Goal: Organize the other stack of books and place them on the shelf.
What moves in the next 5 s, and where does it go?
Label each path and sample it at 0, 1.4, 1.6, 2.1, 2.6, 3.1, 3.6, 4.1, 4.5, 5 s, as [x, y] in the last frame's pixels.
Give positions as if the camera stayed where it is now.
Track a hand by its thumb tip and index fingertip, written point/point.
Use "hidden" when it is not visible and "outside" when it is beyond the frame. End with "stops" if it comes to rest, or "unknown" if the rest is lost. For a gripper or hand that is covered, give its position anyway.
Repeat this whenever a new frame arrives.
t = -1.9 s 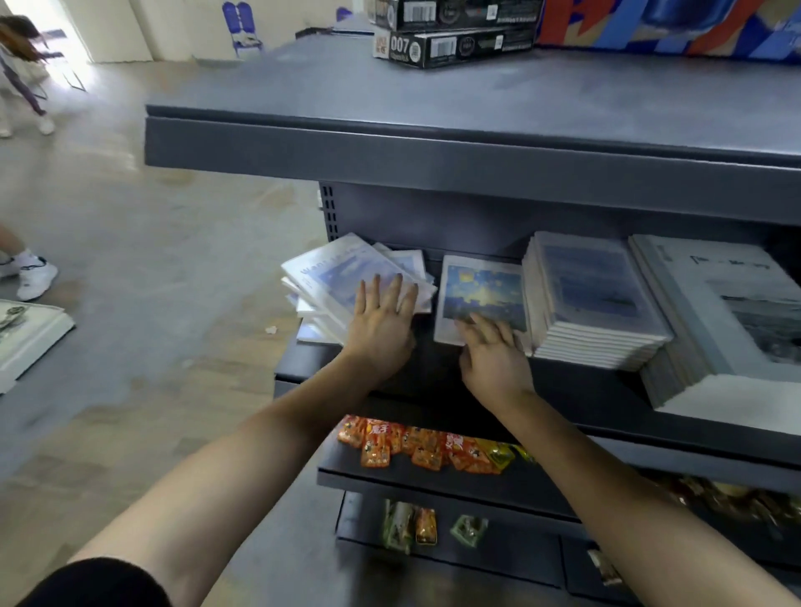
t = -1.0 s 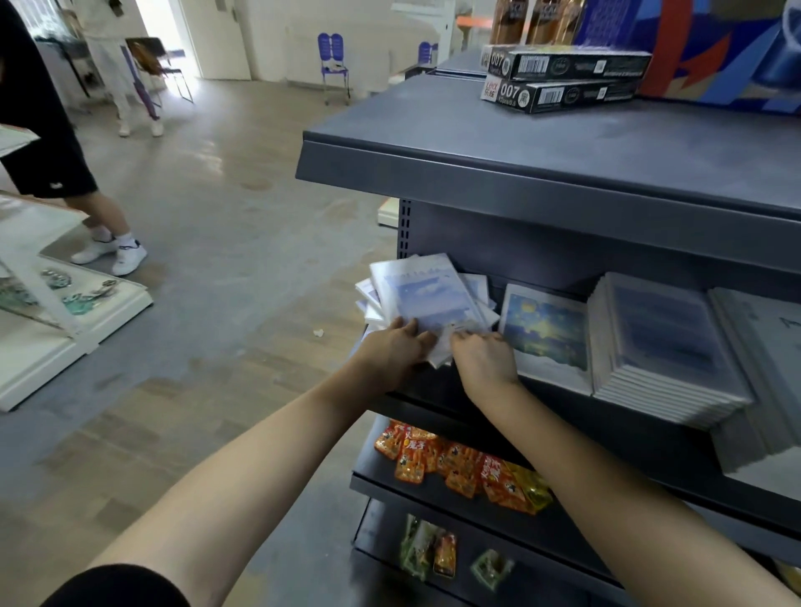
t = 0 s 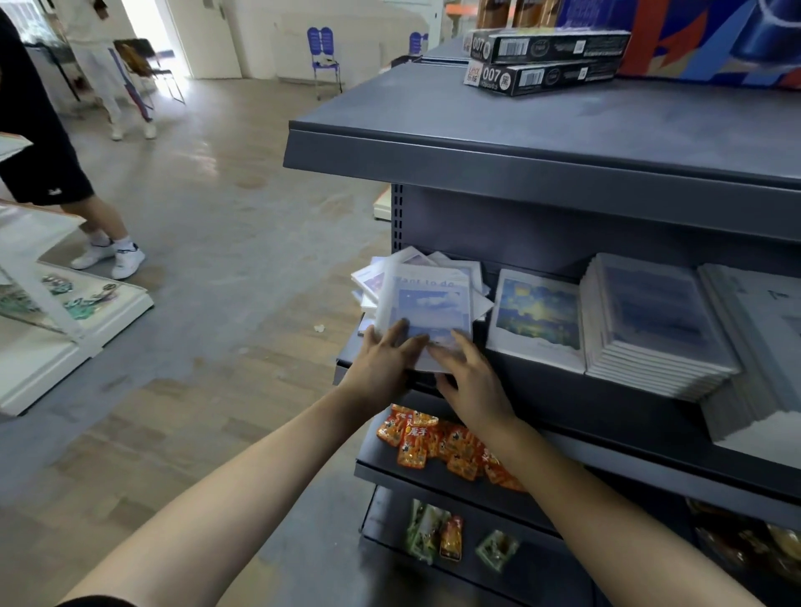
white book with blue sky cover, title at top: [425, 313] [541, 309] stops
white book with purple and orange cover: hidden [419, 295] [419, 295] [408, 291] [414, 292] [413, 302] [413, 318] [413, 310] [429, 325] [421, 316]
left hand: [411, 367]/[424, 326] [515, 349]/[538, 322] [513, 347]/[537, 321] [461, 332]/[475, 301] [440, 330]/[448, 308] [401, 371]/[403, 361] [367, 358]/[398, 344] [392, 334]/[401, 321] [376, 314]/[382, 313] [370, 362]/[383, 332]
right hand: [442, 374]/[429, 338] [557, 372]/[546, 336] [557, 376]/[545, 341] [555, 374]/[544, 346] [522, 365]/[511, 331] [430, 379]/[432, 351] [460, 356]/[439, 329] [424, 342]/[422, 324] [418, 370]/[416, 357] [404, 369]/[405, 336]

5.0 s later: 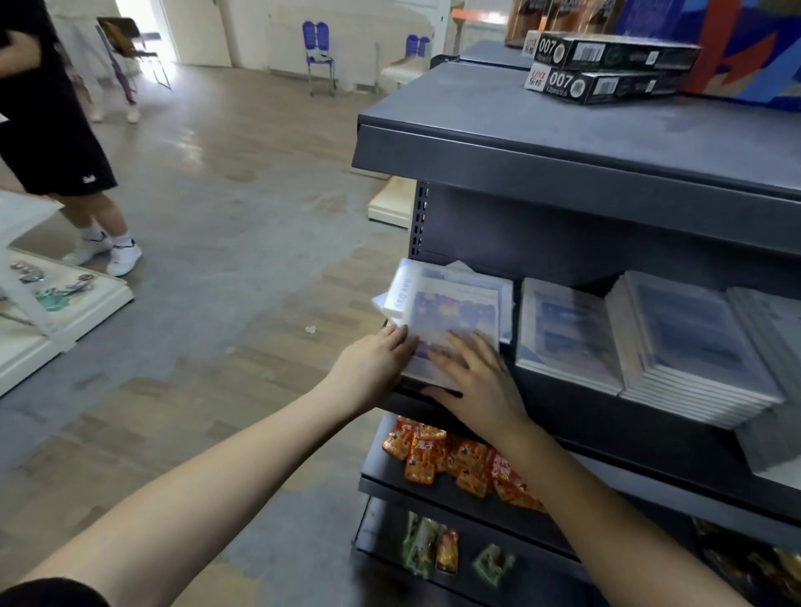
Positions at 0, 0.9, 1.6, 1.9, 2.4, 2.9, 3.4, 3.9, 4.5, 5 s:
white book with purple and orange cover: [453, 330] [577, 323] [574, 318] [577, 326] stops
white 'fine Day' book with cloud cover: [447, 282] [447, 282] [447, 282] [456, 294] [454, 296] [452, 299] [439, 327] [456, 337] [462, 329] [467, 339]
left hand: [395, 377]/[408, 344] [529, 371]/[560, 358] [547, 361]/[560, 349] [493, 356]/[502, 307] [488, 323]/[477, 308] [463, 320]/[480, 301] [432, 374]/[440, 364] [373, 351]/[383, 340] [415, 386]/[426, 360] [422, 419]/[420, 371]
right hand: [432, 386]/[433, 350] [581, 395]/[568, 370] [585, 377]/[577, 346] [574, 396]/[581, 347] [569, 398]/[582, 346] [568, 399]/[578, 352] [486, 372]/[471, 343] [520, 367]/[491, 342] [496, 365]/[471, 346] [472, 406]/[459, 361]

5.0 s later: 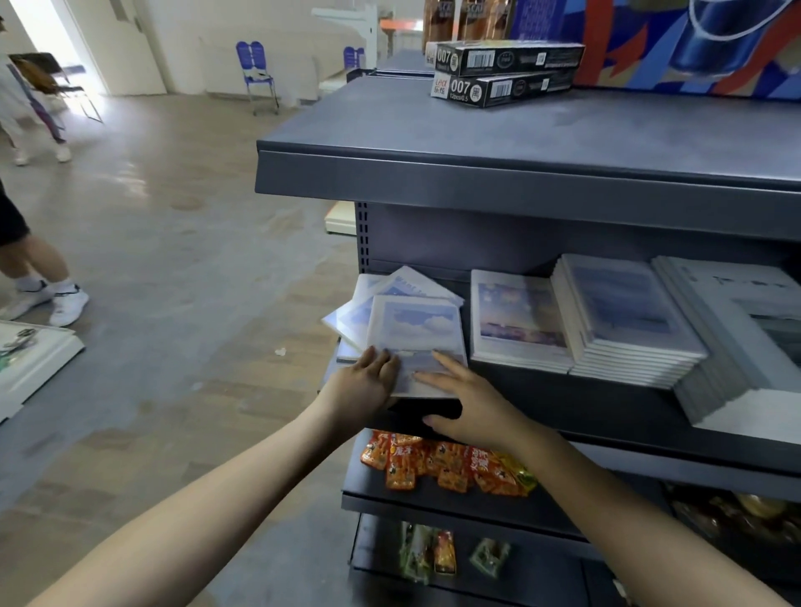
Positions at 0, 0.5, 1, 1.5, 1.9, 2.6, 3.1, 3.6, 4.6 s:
white 'fine Day' book with cloud cover: [417, 342] [440, 318] [524, 314] [528, 298] [528, 303] [507, 299] stops
white book with blue sky cover, title at top: [376, 310] [376, 310] [376, 310] [376, 310] [406, 297] [386, 305] [392, 324] [400, 329] [524, 320]
left hand: [386, 427]/[380, 379] [437, 371]/[424, 353] [500, 381]/[498, 379] [501, 348]/[513, 324] [479, 348]/[473, 312] [382, 365]/[379, 344] [368, 378]/[374, 363] [387, 385]/[388, 354] [506, 369]/[526, 359]
right hand: [431, 406]/[414, 364] [452, 377]/[450, 350] [522, 406]/[513, 377] [539, 362]/[516, 337] [541, 363]/[520, 335] [408, 361]/[403, 322] [443, 364]/[427, 358] [425, 375]/[423, 359] [561, 396]/[538, 356]

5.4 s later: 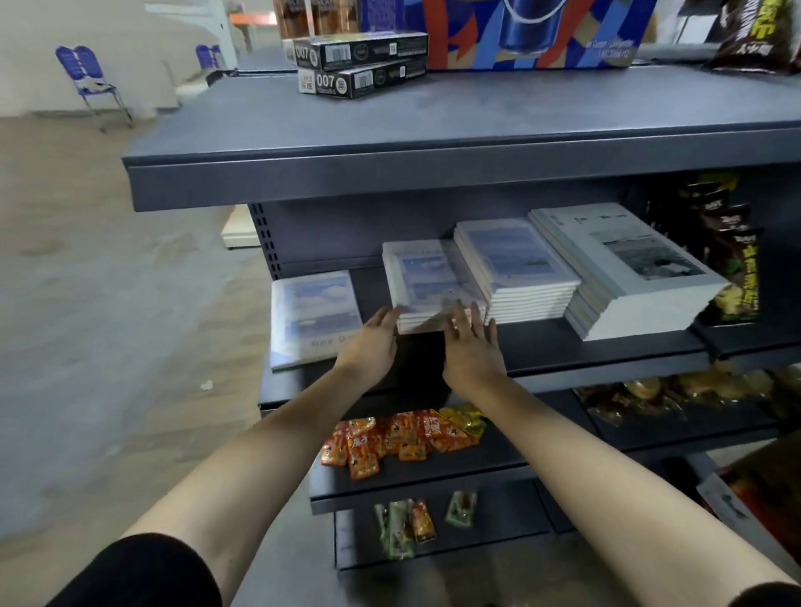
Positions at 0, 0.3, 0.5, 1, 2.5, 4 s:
white 'fine Day' book with cloud cover: [315, 317] [312, 315] [309, 317] [304, 323] [404, 483] [429, 266]
left hand: [386, 338]/[396, 304] [326, 355]/[305, 329] [302, 355]/[299, 343] [290, 379]/[297, 365] [411, 552]/[347, 488] [415, 318]/[413, 291]
right hand: [444, 358]/[440, 308] [366, 360]/[360, 323] [337, 364]/[336, 333] [336, 351]/[346, 341] [438, 529]/[427, 470] [472, 314]/[452, 296]

